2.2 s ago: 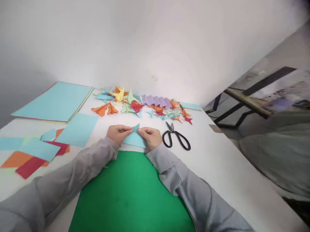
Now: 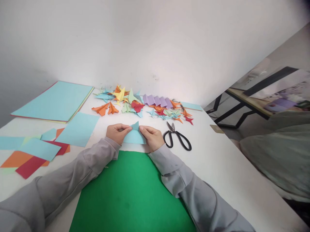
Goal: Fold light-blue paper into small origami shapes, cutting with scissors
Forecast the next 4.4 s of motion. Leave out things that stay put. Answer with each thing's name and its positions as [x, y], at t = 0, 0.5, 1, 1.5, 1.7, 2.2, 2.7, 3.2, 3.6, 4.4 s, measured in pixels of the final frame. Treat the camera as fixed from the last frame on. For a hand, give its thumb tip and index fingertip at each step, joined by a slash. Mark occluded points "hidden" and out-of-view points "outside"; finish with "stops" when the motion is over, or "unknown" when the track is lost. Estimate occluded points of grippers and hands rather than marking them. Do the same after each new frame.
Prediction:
light-blue folded origami paper: [135, 135] [136, 137] [135, 137] [135, 138] [135, 138] [135, 138] [135, 139] [135, 139] [135, 137] [134, 142]
left hand: [132, 128]/[131, 128] [135, 130]/[132, 130] [135, 130]/[131, 130] [136, 131]/[127, 127] [134, 129]/[129, 126] [134, 129]/[133, 127] [136, 131]/[134, 128] [136, 130]/[134, 129] [136, 130]/[133, 128] [138, 136]/[132, 132]
right hand: [139, 127]/[139, 127] [138, 128]/[139, 131] [136, 129]/[140, 132] [137, 129]/[142, 128] [136, 130]/[140, 130] [137, 130]/[141, 129] [137, 130]/[140, 130] [136, 131]/[140, 130] [144, 124]/[140, 131] [135, 133]/[138, 136]

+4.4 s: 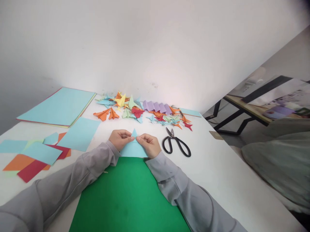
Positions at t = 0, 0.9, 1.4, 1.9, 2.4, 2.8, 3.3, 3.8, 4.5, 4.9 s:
light-blue folded origami paper: [134, 147] [134, 149] [135, 152] [136, 158] [137, 152] [136, 138] [141, 137] stops
left hand: [138, 141]/[133, 138] [138, 142]/[134, 136] [138, 144]/[134, 139] [138, 152]/[140, 137] [138, 145]/[138, 134] [133, 132]/[130, 127] [137, 139]/[133, 134] [138, 139]/[134, 135] [138, 147]/[137, 137] [138, 138]/[134, 137]
right hand: [135, 139]/[138, 142] [135, 140]/[140, 146] [135, 142]/[143, 148] [134, 140]/[139, 149] [145, 129]/[139, 143] [138, 140]/[138, 137] [137, 141]/[137, 139] [136, 140]/[137, 138] [137, 141]/[138, 138] [149, 138]/[136, 136]

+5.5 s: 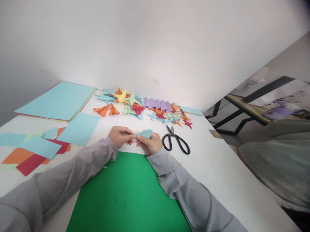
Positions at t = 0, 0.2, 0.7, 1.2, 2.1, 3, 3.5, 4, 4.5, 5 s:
left hand: [139, 137]/[134, 136] [138, 137]/[134, 135] [139, 139]/[133, 138] [139, 139]/[133, 137] [140, 138]/[134, 133] [136, 130]/[135, 134] [139, 136]/[135, 136] stops
right hand: [136, 136]/[138, 139] [136, 136]/[137, 138] [137, 135]/[137, 136] [142, 132]/[139, 133] [138, 135]/[139, 136] [139, 133]/[140, 132] [138, 135]/[138, 134] [142, 131]/[137, 135] [144, 130]/[137, 131] [137, 135]/[138, 139]

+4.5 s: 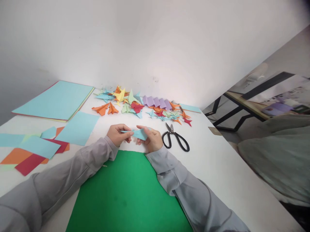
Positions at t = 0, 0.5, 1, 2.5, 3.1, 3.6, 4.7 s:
left hand: [137, 134]/[131, 133] [137, 133]/[132, 131] [137, 133]/[130, 129] [138, 135]/[135, 136] [138, 135]/[135, 139] [137, 136]/[137, 130] [134, 134]/[132, 130]
right hand: [142, 128]/[136, 130] [136, 133]/[137, 138] [135, 134]/[136, 139] [139, 132]/[136, 133] [135, 136]/[136, 138] [136, 134]/[138, 124] [137, 137]/[141, 126]

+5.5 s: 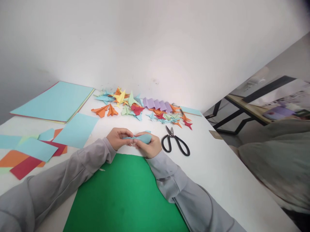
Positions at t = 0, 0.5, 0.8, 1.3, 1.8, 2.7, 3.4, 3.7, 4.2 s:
left hand: [137, 142]/[133, 137] [138, 140]/[134, 136] [138, 138]/[134, 135] [138, 136]/[134, 132] [135, 135]/[135, 132] [135, 137]/[136, 132] [131, 135]/[135, 131] stops
right hand: [135, 139]/[136, 136] [135, 139]/[135, 137] [136, 138]/[136, 134] [136, 135]/[137, 132] [138, 135]/[138, 131] [142, 134]/[142, 131] stops

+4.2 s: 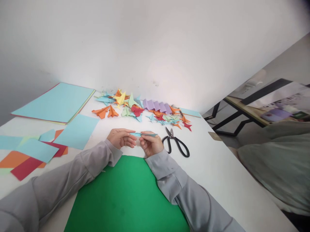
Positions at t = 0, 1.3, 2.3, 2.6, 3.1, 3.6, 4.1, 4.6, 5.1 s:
light-blue folded origami paper: [142, 135] [145, 134] [145, 134] [145, 136] [144, 136] [143, 135] [143, 138] [140, 145] [139, 151]
left hand: [130, 135]/[135, 132] [138, 136]/[137, 134] [138, 138]/[137, 135] [138, 139]/[135, 136] [134, 138]/[135, 135] [133, 136]/[136, 130] [137, 135]/[134, 139] [138, 140]/[132, 143] [138, 141]/[133, 143]
right hand: [141, 136]/[142, 132] [137, 137]/[137, 135] [138, 137]/[138, 135] [137, 139]/[137, 134] [138, 137]/[138, 133] [139, 137]/[141, 135] [138, 140]/[137, 137] [138, 136]/[143, 125] [134, 148]/[137, 145]

